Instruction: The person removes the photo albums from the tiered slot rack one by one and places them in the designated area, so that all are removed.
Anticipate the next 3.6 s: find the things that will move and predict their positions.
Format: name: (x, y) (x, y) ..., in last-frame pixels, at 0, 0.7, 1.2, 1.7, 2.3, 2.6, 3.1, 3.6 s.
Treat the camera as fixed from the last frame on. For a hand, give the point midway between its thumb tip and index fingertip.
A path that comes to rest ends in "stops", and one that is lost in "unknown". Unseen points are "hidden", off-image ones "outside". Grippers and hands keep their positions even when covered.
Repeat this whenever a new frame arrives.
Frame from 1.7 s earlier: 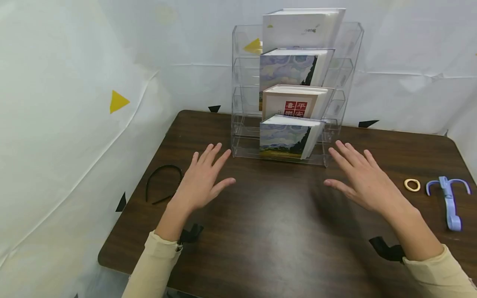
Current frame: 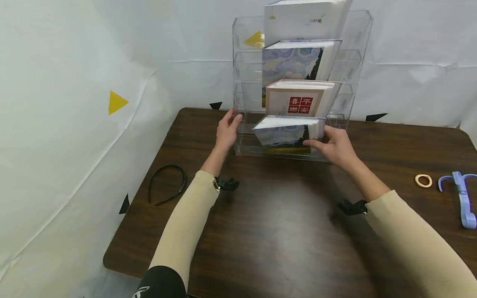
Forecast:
small landscape-painting photo album: (288, 137) (397, 113) (382, 136) (371, 153) (375, 150) stops
right hand: (306, 138) (408, 117) unknown

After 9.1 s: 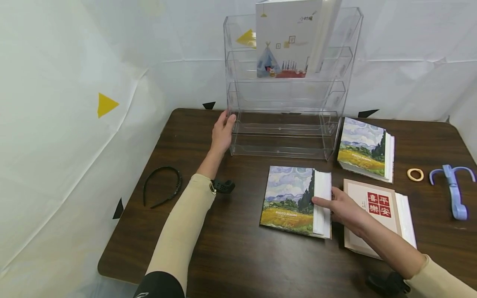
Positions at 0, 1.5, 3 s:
right hand: (312, 191) (331, 115) unknown

